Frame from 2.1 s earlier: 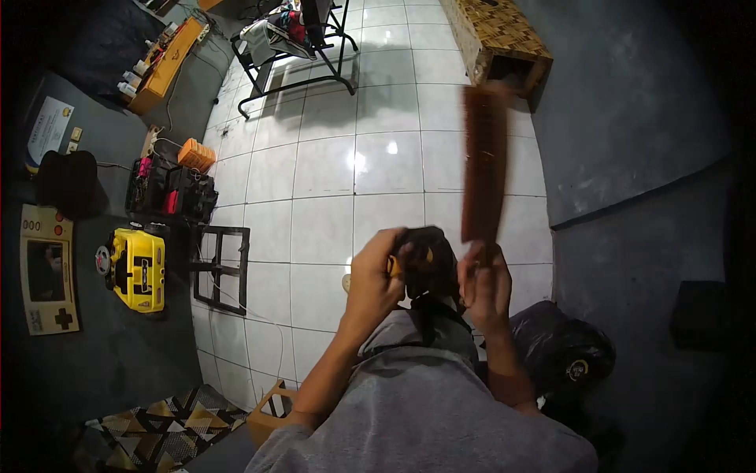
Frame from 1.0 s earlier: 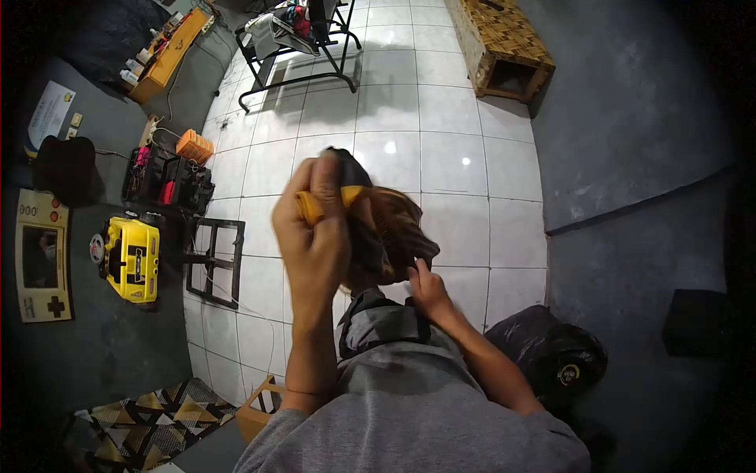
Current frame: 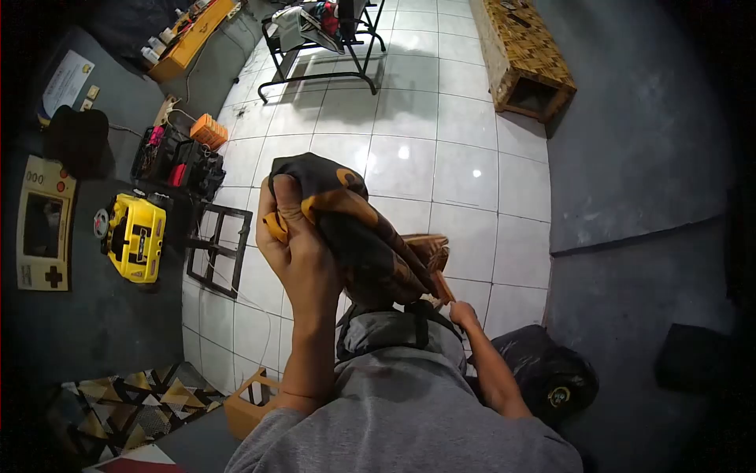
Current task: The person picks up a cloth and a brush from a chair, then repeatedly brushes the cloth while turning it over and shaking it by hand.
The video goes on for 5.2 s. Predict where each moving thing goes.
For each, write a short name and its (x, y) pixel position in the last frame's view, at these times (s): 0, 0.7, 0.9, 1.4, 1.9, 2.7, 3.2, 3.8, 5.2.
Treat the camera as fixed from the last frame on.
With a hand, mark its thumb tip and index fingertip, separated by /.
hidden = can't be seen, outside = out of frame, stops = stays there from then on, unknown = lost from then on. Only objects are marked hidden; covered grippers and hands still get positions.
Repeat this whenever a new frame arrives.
brown striped cape with black and gold print: (360, 231) (363, 216) (361, 215) (396, 231) (396, 252) (397, 259) (393, 281) (427, 260) (278, 234)
wooden hand brush: (437, 279) (430, 270) (452, 263) (409, 248) (443, 220) (446, 215) (439, 298) hidden (439, 228)
left hand: (288, 180)/(303, 165) (290, 155)/(311, 139) (290, 176)/(310, 158) (381, 203)/(366, 159) (335, 212)/(341, 184) (343, 202)/(325, 182) (336, 238)/(299, 235) (406, 205)/(349, 168) (251, 190)/(233, 167)
right hand: (447, 302)/(450, 305) (442, 292)/(445, 291) (459, 289)/(459, 298) (424, 277)/(425, 275) (447, 269)/(442, 270) (450, 270)/(446, 280) (449, 314)/(452, 316) (424, 303)/(424, 290) (436, 277)/(430, 288)

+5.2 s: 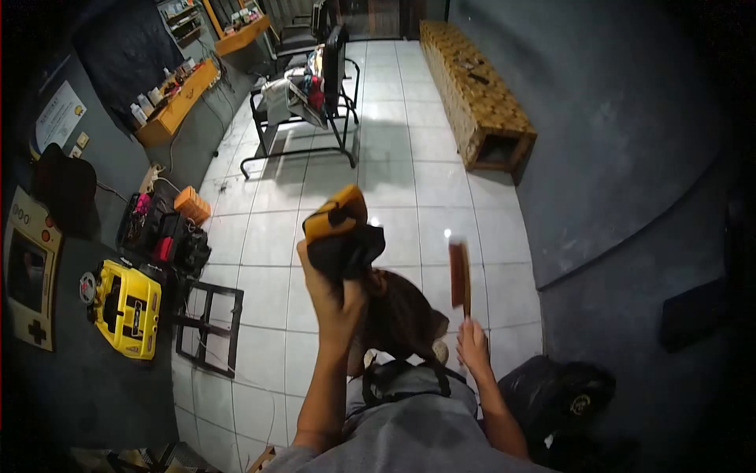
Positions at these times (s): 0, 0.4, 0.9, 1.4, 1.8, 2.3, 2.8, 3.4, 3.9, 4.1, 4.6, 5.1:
brown striped cape with black and gold print: (384, 296) (351, 299) (400, 290) (395, 291) (409, 241) (437, 295) (404, 280) (417, 259) (403, 289) (405, 286) (399, 329) (375, 323)
wooden hand brush: (461, 281) (399, 325) (461, 250) (449, 340) (430, 270) (458, 310) (430, 331) (421, 280) (443, 308) (447, 264) (472, 268) (427, 259)
left hand: (350, 258)/(331, 236) (324, 245)/(308, 231) (395, 252)/(368, 215) (377, 246)/(371, 226) (422, 242)/(403, 215) (414, 268)/(417, 228) (391, 248)/(358, 220) (405, 209)/(403, 205) (395, 243)/(387, 235) (416, 280)/(414, 266) (394, 337)/(394, 321) (295, 295)/(302, 274)
right hand: (467, 323)/(461, 334) (425, 354)/(433, 348) (452, 313)/(440, 326) (456, 357)/(460, 361) (431, 337)/(432, 330) (464, 345)/(463, 349) (443, 360)/(447, 360) (423, 339)/(427, 336) (442, 343)/(448, 348) (410, 337)/(424, 318) (430, 325)/(430, 323) (454, 314)/(458, 299)

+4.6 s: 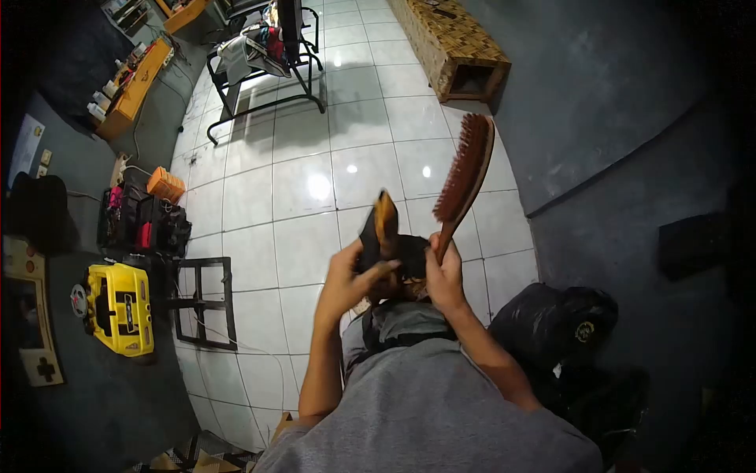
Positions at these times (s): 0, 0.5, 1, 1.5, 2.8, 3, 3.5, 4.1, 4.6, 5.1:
brown striped cape with black and gold print: (396, 254) (368, 254) (352, 220) (375, 276) (359, 204) (364, 246) (391, 245) (381, 266) (345, 276) (355, 241)
wooden hand brush: (465, 180) (414, 179) (556, 261) (427, 216) (384, 242) (398, 280) (452, 168) (409, 216) (373, 234) (411, 204)
left hand: (392, 263)/(389, 245) (277, 237)/(281, 213) (293, 250)/(270, 228) (313, 277)/(312, 257) (335, 298)/(339, 290) (327, 323)/(330, 317) (345, 260)/(342, 254) (350, 275)/(363, 276) (363, 295)/(370, 285) (350, 264)/(354, 248)
right hand: (428, 247)/(428, 244) (450, 234)/(453, 217) (489, 231)/(481, 222) (459, 263)/(457, 250) (442, 275)/(435, 258) (445, 303)/(434, 290) (440, 248)/(422, 241) (402, 289)/(418, 265) (386, 288)/(396, 270) (390, 264)/(402, 265)

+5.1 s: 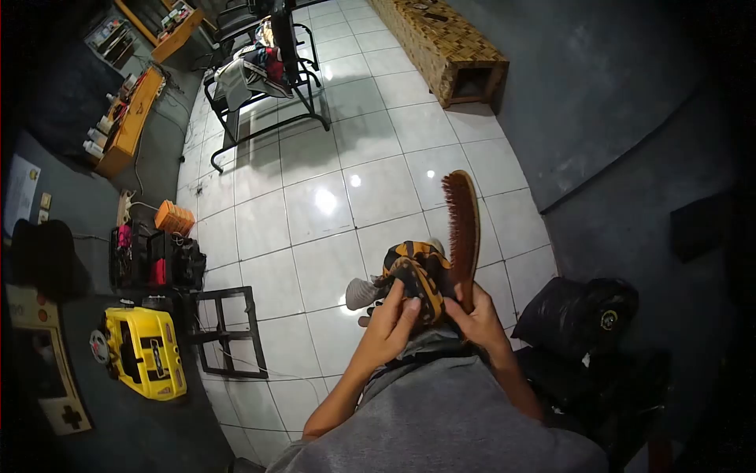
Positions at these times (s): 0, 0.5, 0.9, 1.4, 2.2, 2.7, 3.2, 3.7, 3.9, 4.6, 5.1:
brown striped cape with black and gold print: (413, 278) (421, 190) (406, 165) (395, 197) (344, 155) (362, 172) (371, 202) (325, 127) (342, 160) (371, 202) (390, 214)
wooden hand brush: (463, 234) (385, 172) (422, 146) (431, 212) (391, 110) (386, 133) (392, 148) (408, 166) (402, 191) (423, 168) (507, 210)
left hand: (415, 303)/(413, 285) (424, 222)/(418, 208) (372, 193)/(368, 174) (345, 258)/(343, 252) (360, 144)/(360, 150) (328, 174)/(328, 162) (330, 209)/(325, 205) (294, 208)/(297, 197) (326, 270)/(329, 267) (346, 238)/(351, 225) (340, 245)/(341, 236)
right hand: (449, 296)/(459, 295) (431, 205)/(416, 192) (474, 161)/(458, 162) (472, 222)/(475, 219) (397, 156)/(389, 149) (393, 174)/(392, 166) (422, 167)/(419, 161) (427, 145)/(427, 139) (431, 212)/(434, 211) (451, 197)/(450, 185) (484, 237)/(489, 229)

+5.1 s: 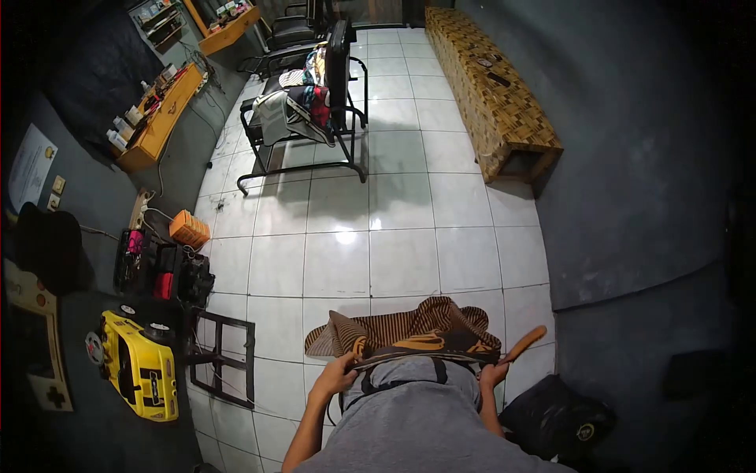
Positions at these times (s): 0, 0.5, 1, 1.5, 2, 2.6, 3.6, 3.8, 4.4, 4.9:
brown striped cape with black and gold print: (411, 337) (418, 325) (391, 315) (393, 321) (375, 327) (344, 341) (387, 330) (410, 328) (447, 332) (451, 333)
wooden hand brush: (523, 344) (444, 243) (414, 262) (428, 275) (407, 280) (399, 265) (358, 336) (370, 350) (394, 382) (409, 361)
left hand: (357, 371)/(359, 361) (414, 350)/(420, 338) (407, 340)/(417, 335) (414, 346)/(430, 326) (365, 332)/(373, 324) (308, 344)/(310, 328) (377, 346)/(380, 337) (382, 343)/(381, 333) (429, 389)/(423, 372) (399, 340)/(406, 331)
right hand: (494, 366)/(500, 358) (452, 300)/(451, 292) (412, 321)/(412, 301) (432, 335)/(424, 316) (396, 338)/(402, 323) (401, 334)/(396, 322) (407, 374)/(401, 360) (419, 376)/(412, 363) (441, 389)/(435, 384) (456, 382)/(457, 374)

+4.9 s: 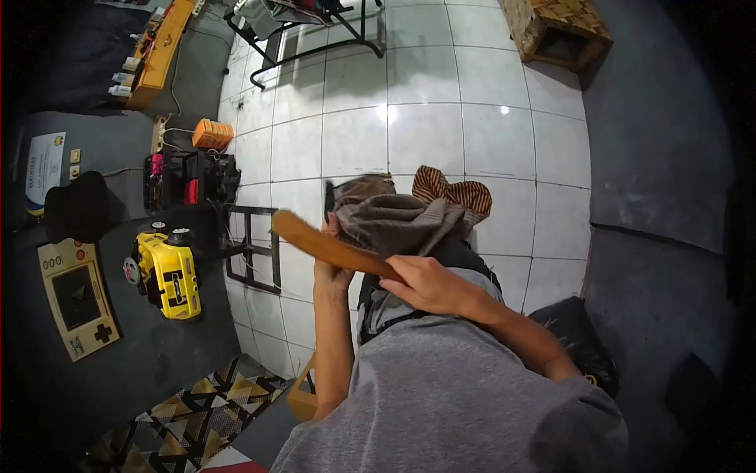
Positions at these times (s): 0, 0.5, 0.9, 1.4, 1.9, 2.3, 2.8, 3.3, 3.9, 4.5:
brown striped cape with black and gold print: (402, 219) (398, 208) (335, 261) (406, 237) (427, 231) (448, 216) (410, 226) (376, 222) (412, 235) (358, 243)
wooden hand brush: (331, 247) (418, 146) (415, 197) (467, 138) (492, 217) (460, 162) (476, 163) (436, 218) (415, 146) (374, 66)
left hand: (328, 220)/(342, 210) (355, 196)/(350, 199) (212, 314)/(179, 278) (347, 219)/(352, 204) (319, 201)/(286, 142) (434, 214)/(356, 113) (347, 203)/(286, 135) (289, 233)/(226, 166) (400, 275)/(388, 212) (300, 257)/(319, 250)
right hand: (389, 285)/(397, 274) (452, 218)/(441, 230) (449, 227)/(455, 226) (468, 222)/(460, 229) (499, 231)/(502, 240) (468, 239)/(465, 230) (495, 205)/(491, 215) (461, 247)/(462, 244) (418, 262)/(421, 221) (401, 162)/(410, 148)

